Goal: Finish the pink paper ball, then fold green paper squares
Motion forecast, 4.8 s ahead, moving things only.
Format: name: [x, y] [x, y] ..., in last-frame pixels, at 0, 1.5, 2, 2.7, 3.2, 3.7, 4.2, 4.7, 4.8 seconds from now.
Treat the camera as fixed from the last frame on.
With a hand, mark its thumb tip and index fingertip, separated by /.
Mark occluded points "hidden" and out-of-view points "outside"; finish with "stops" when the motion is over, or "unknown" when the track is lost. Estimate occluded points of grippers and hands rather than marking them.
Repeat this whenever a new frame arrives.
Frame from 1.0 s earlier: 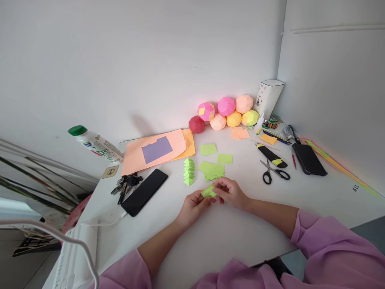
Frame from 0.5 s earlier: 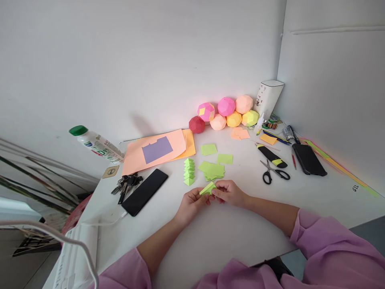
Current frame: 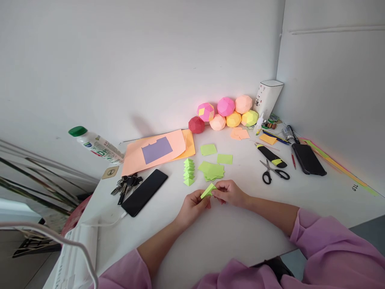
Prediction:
left hand: [211, 196]/[211, 199] [210, 198]/[207, 204] [211, 200]/[208, 204] [207, 193]/[197, 193] [204, 189]/[200, 191] [207, 193]/[210, 196] [208, 196]/[207, 197] [207, 195]/[207, 191] [207, 195]/[209, 189]
right hand: [211, 193]/[217, 197] [216, 191]/[217, 190] [211, 197]/[216, 198] [212, 196]/[217, 194] [216, 193]/[212, 189] [213, 190]/[216, 194] [212, 193]/[216, 195] stops

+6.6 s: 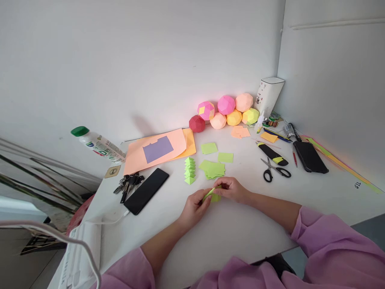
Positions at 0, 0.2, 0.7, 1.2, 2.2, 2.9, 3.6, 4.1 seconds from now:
left hand: [210, 197]/[216, 190] [211, 196]/[216, 189] [213, 199]/[214, 190] [212, 197]/[213, 189] [211, 194]/[210, 191] [210, 193]/[208, 195] [201, 187]/[201, 192] [210, 195]/[208, 198]

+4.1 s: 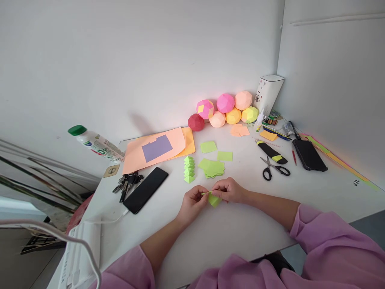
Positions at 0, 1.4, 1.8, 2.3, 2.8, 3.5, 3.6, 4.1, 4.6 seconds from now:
green paper square: [212, 197] [210, 197] [209, 194] [208, 193] [210, 197] [209, 190] stops
left hand: [209, 193]/[208, 196] [208, 194]/[204, 196] [205, 189]/[202, 192] [199, 184]/[200, 189] [206, 189]/[204, 193] [201, 184]/[201, 188] [201, 185]/[201, 187] [205, 189]/[203, 183] [206, 192]/[203, 185]
right hand: [212, 193]/[213, 196] [216, 194]/[218, 193] [214, 188]/[216, 187] [213, 189]/[217, 192] [213, 193]/[217, 194] [214, 184]/[215, 186] [214, 184]/[215, 186] [213, 189]/[208, 182] [212, 191]/[215, 186]

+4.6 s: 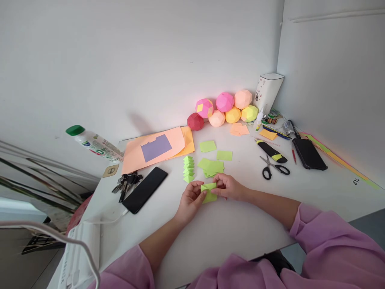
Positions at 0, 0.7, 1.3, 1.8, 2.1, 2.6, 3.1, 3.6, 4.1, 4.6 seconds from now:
left hand: [206, 192]/[203, 184] [208, 193]/[206, 183] [208, 193]/[209, 184] [208, 193]/[213, 189] [208, 193]/[213, 191] [209, 194]/[213, 193] [209, 194]/[213, 195] [209, 194]/[212, 195] [210, 194]/[212, 193] [209, 193]/[210, 191]
right hand: [211, 191]/[214, 186] [212, 192]/[218, 195] [212, 190]/[219, 194] [213, 189]/[212, 185] [214, 188]/[212, 187] [213, 189]/[214, 188] [214, 188]/[216, 187] [214, 187]/[216, 188] [213, 190]/[211, 188] [212, 191]/[210, 190]

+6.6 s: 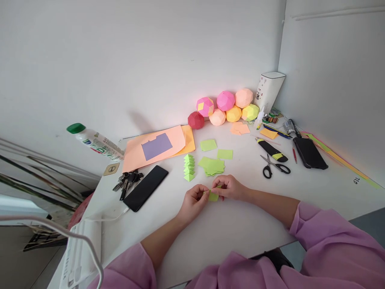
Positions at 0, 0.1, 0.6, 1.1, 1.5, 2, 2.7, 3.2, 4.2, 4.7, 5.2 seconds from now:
green paper square: [213, 195] [213, 195] [210, 195] [208, 192] [210, 187] [212, 193] [210, 190] stops
left hand: [209, 191]/[208, 194] [211, 192]/[208, 196] [206, 188]/[202, 193] [203, 184]/[205, 191] [203, 185]/[206, 187] [211, 196]/[210, 182] [210, 195]/[206, 177] [209, 193]/[202, 189] [208, 194]/[209, 181] stops
right hand: [212, 191]/[214, 191] [212, 192]/[213, 192] [218, 188]/[220, 187] [214, 183]/[217, 184] [214, 182]/[214, 185] [214, 190]/[225, 188] [212, 190]/[217, 191] [213, 191]/[217, 187] [212, 193]/[217, 194] [213, 191]/[218, 193] [213, 189]/[215, 191]

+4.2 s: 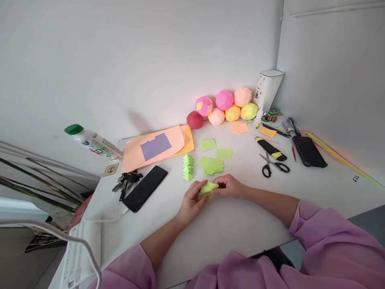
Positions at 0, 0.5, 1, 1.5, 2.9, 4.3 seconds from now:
left hand: [208, 194]/[208, 181] [208, 193]/[208, 181] [210, 194]/[210, 184] [210, 194]/[211, 183] [209, 194]/[215, 190] [209, 192]/[211, 189]
right hand: [211, 193]/[216, 194] [212, 190]/[217, 192] [212, 189]/[214, 190] [213, 189]/[215, 188] stops

